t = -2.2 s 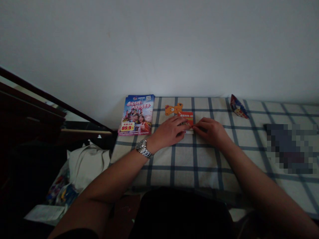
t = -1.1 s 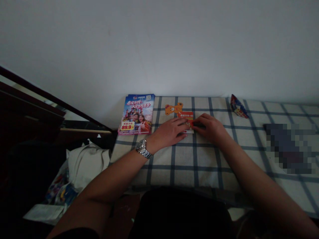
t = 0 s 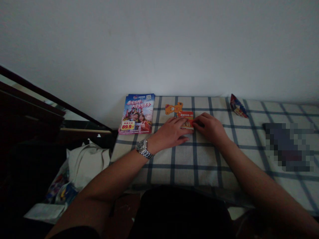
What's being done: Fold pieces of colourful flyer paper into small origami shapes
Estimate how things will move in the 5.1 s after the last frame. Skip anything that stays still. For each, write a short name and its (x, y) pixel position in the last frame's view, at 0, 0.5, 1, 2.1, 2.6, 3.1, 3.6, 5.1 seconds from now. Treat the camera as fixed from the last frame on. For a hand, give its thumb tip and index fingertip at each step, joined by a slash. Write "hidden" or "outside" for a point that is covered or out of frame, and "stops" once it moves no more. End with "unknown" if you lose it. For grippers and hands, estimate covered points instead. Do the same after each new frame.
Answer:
left hand: (187, 139)/(193, 132) (188, 139)/(193, 132) (188, 139)/(193, 132) (188, 135)/(191, 125) (184, 128)/(188, 122) (185, 126)/(186, 123) (184, 128)/(187, 114) (184, 130)/(190, 124)
right hand: (195, 123)/(193, 124) (195, 117)/(194, 119) (194, 112)/(194, 114) (194, 117)/(194, 117) (189, 128)/(186, 124) (187, 129)/(184, 126) (189, 126)/(187, 125) (199, 125)/(194, 123)

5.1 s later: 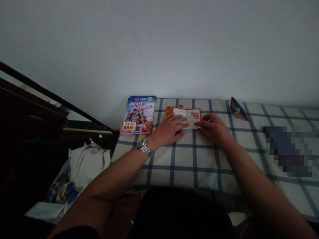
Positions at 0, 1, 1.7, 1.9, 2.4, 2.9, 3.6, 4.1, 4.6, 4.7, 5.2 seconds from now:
right hand: (199, 127)/(195, 125) (197, 123)/(196, 120) (194, 122)/(194, 120) (194, 122)/(193, 121) (194, 122)/(193, 121) (195, 127)/(192, 124) (195, 129)/(190, 124) stops

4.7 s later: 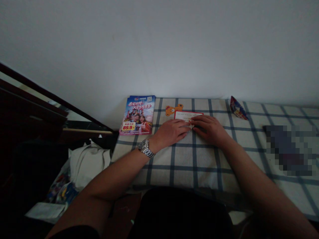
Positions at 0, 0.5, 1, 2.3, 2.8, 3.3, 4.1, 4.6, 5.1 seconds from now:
left hand: (187, 134)/(190, 131) (187, 135)/(191, 131) (187, 134)/(190, 130) (187, 131)/(195, 122) (187, 132)/(193, 122) (186, 131)/(188, 126) stops

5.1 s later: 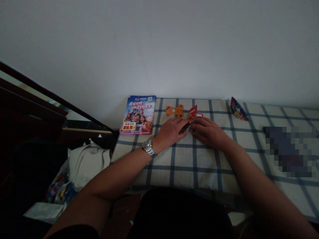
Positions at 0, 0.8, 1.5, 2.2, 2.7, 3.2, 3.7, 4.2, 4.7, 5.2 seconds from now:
left hand: (186, 131)/(189, 124) (188, 131)/(189, 124) (186, 127)/(191, 110) (183, 131)/(188, 130) (186, 135)/(190, 131) (184, 135)/(190, 130) (184, 135)/(189, 131) (183, 134)/(190, 130) (182, 135)/(190, 131) (180, 133)/(187, 130)

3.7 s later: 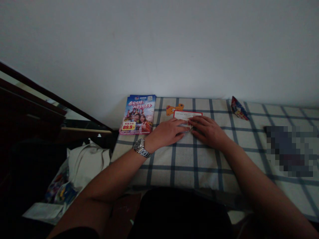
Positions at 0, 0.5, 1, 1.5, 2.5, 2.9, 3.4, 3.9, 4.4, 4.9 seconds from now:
left hand: (184, 134)/(190, 130) (183, 134)/(190, 130) (182, 135)/(191, 130) (181, 132)/(188, 130) (179, 133)/(188, 131) (181, 129)/(185, 125) (180, 132)/(183, 130) (181, 136)/(188, 133) stops

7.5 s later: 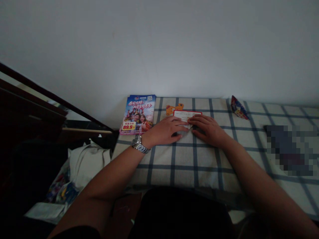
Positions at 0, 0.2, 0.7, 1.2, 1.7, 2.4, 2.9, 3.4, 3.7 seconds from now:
left hand: (182, 136)/(189, 131) (182, 136)/(189, 132) (182, 135)/(188, 131) (179, 119)/(180, 113) (185, 125)/(192, 117) (182, 127)/(184, 125) (182, 134)/(188, 132) stops

